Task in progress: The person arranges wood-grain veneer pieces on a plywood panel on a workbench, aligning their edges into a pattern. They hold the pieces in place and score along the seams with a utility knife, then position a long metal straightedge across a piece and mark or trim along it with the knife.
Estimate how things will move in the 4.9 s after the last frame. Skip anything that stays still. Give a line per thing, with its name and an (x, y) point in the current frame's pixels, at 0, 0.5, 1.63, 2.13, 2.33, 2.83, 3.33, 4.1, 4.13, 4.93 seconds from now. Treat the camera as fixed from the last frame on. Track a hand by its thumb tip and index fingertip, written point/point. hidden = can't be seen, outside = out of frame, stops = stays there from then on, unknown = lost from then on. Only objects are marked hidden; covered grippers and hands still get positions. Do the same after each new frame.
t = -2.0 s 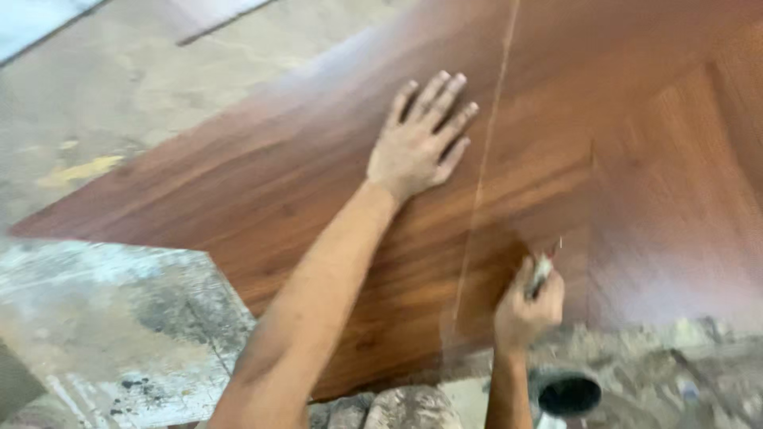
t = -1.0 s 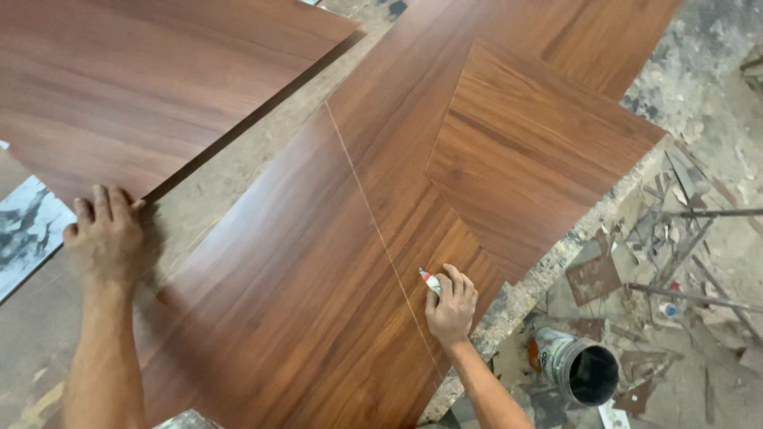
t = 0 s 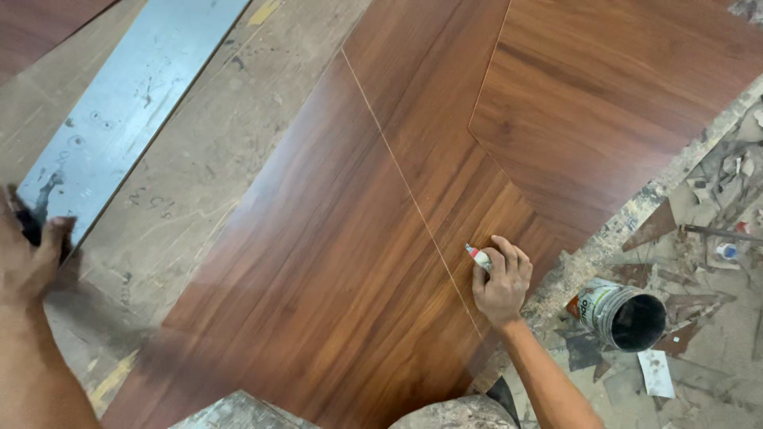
red and white utility knife: (482, 259) (469, 251) (466, 242) (449, 236) (448, 231) (643, 309) (746, 271) outside outside outside
pale blue straightedge with black stains: (113, 125) (123, 145) outside stops
left hand: (69, 211)/(15, 190) (75, 237)/(19, 208) unknown
right hand: (479, 261)/(485, 250) (469, 256)/(476, 244) (469, 249)/(478, 240) (453, 246)/(462, 232) (454, 240)/(457, 225) (645, 304)/(635, 303) (744, 251)/(725, 261) outside outside outside

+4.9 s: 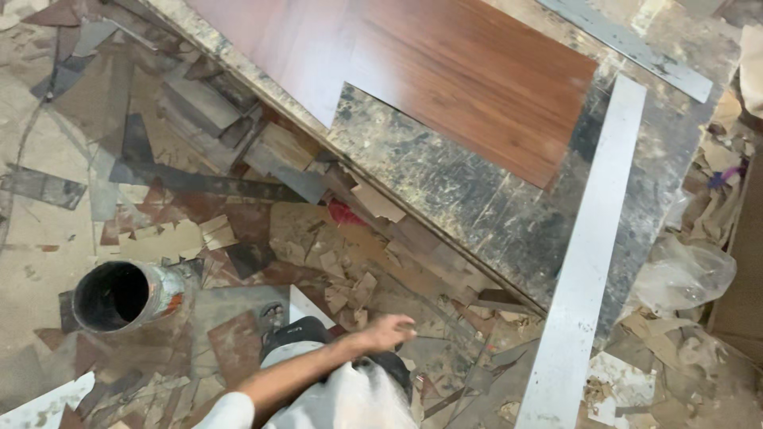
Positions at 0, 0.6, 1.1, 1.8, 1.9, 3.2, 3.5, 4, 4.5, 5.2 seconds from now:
red and white utility knife: (411, 359) (381, 279) (360, 171) (181, 36) (176, 18) (144, 64) (129, 65) outside outside outside
long metal straightedge with handwritten marks: (589, 256) (483, 181) (378, 160) (226, 48) (222, 31) (225, 10) (219, 6) (227, 8) (218, 14) (215, 12)
left hand: (419, 334)/(419, 319) (311, 252)/(321, 248) (149, 144)/(153, 147) outside/(4, 108) outside (44, 39)/(55, 38) (103, 19)/outside (152, 7)/outside (144, 5)/outside (142, 4)/outside
right hand: (590, 376)/(583, 378) (385, 256)/(379, 260) (360, 152)/(363, 143) (173, 23)/(178, 30) (165, 4)/(170, 13) (142, 54)/(138, 56) (119, 59)/(116, 61) outside outside outside

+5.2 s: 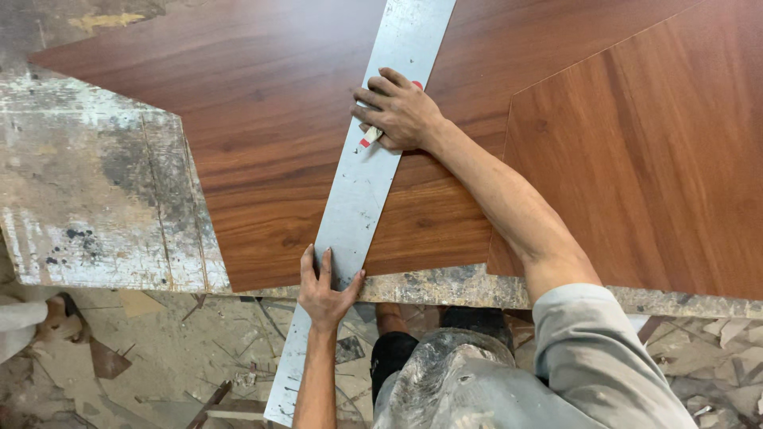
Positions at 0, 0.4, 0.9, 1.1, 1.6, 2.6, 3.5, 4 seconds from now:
red and white utility knife: (372, 136) (371, 137) (371, 135) (374, 134) (508, 275) (483, 198) outside hidden
long metal straightedge with handwritten marks: (367, 167) (367, 166) (368, 164) (367, 167) (365, 183) (379, 136) (411, 62) (398, 124)
left hand: (360, 271)/(328, 251) (359, 271)/(327, 250) (359, 271)/(330, 252) (359, 267)/(332, 248) (366, 259)/(337, 235) (372, 202)/(348, 176) (415, 79)/(407, 46) (419, 102)/(415, 68)
right hand: (373, 131)/(356, 111) (369, 131)/(356, 111) (373, 132)/(356, 112) (366, 122)/(360, 103) (493, 261)/(488, 257) (477, 202)/(477, 186) outside/(488, 8) unknown

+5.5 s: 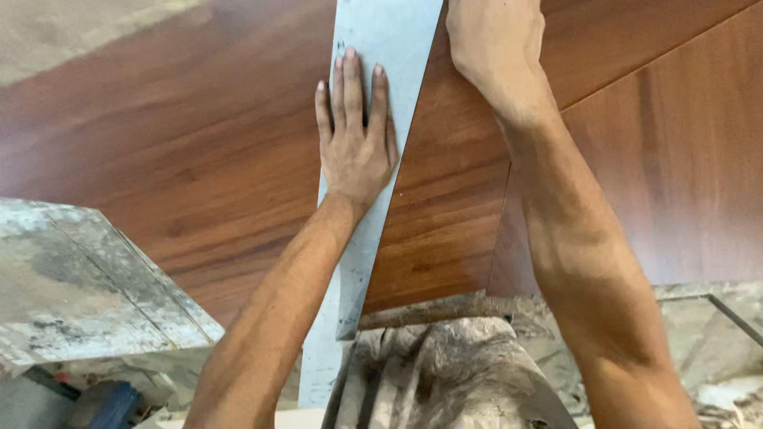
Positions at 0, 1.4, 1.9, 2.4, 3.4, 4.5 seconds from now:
red and white utility knife: hidden (371, 243) (473, 244) (559, 256) (436, 138) (427, 137)
long metal straightedge with handwritten marks: (367, 137) (333, 254) (498, 224) (600, 185) (643, 163) (643, 163)
wood-grain veneer piece with pointed tip: (209, 161) (209, 161) (209, 161) (209, 161) (265, 132) (255, 135)
left hand: (382, 109)/(378, 65) (329, 372)/(285, 370) (386, 363)/(361, 350) (467, 313)/(457, 290) (151, 143)/(109, 139) (118, 131)/(100, 115)
right hand: outside/(467, 13) (360, 254)/(354, 238) (455, 249)/(450, 237) (550, 249)/(548, 238) (434, 138)/(453, 126) (424, 137)/(445, 126)

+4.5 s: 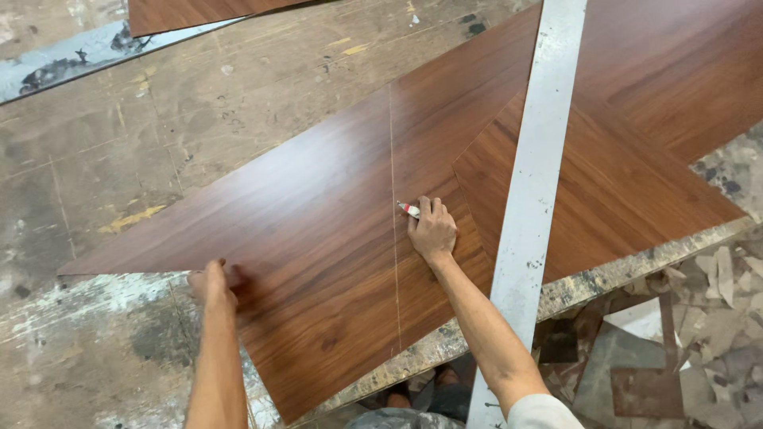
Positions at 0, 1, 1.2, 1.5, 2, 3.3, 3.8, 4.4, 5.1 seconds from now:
red and white utility knife: (412, 211) (411, 164) (398, 131) (390, 127) (541, 296) hidden (608, 347) (485, 268) (373, 296)
long metal straightedge with handwritten marks: (535, 173) (535, 173) (535, 173) (535, 173) (547, 208) outside (606, 333) stops
five-sided wood-grain veneer piece: (587, 191) (587, 191) (587, 191) (587, 191) (587, 191) (520, 257) (522, 287) (374, 261) (223, 334)
wood-grain veneer piece with pointed tip: (304, 244) (257, 230) (261, 235) (310, 212) (190, 268) (283, 285) (283, 285) (283, 285) (48, 328)
left hand: (221, 251)/(210, 249) (176, 252)/(135, 234) (188, 258)/(137, 235) (259, 241)/(224, 221) (63, 313)/(9, 309) (443, 360)/(459, 330) (526, 412)/(526, 387) outside/(230, 421) outside
right hand: (411, 213)/(420, 200) (404, 167)/(417, 165) (391, 133)/(408, 133) (385, 123)/(403, 128) (524, 285)/(526, 285) outside (587, 330)/(571, 316) (445, 263)/(457, 242) (354, 288)/(359, 278)

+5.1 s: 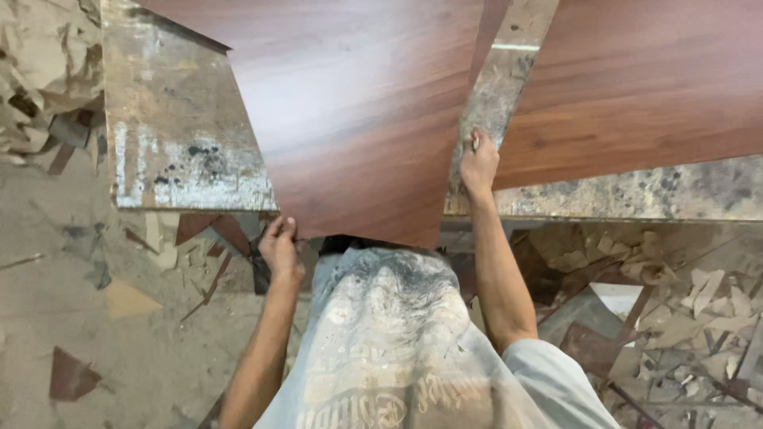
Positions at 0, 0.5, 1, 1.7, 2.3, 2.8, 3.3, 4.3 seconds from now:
red and white utility knife: (476, 141) (437, 238) (405, 280) (557, 146) hidden hidden (347, 25) (409, 297)
five-sided wood-grain veneer piece: (352, 101) (343, 140) (354, 118) (485, 48) outside outside (350, 145) (337, 181)
wood-grain veneer piece with pointed tip: (197, 18) (171, 82) (168, 88) (270, 117) outside outside (220, 200) (225, 179)
left hand: (292, 210)/(294, 203) (305, 246)/(302, 248) (233, 94)/(202, 61) (257, 57)/(250, 54) outside (201, 31)/outside (246, 218)/(261, 208) (227, 276)/(181, 226)
right hand: (464, 124)/(468, 120) (428, 228)/(437, 225) (417, 246)/(415, 251) (519, 131)/(546, 118) unknown

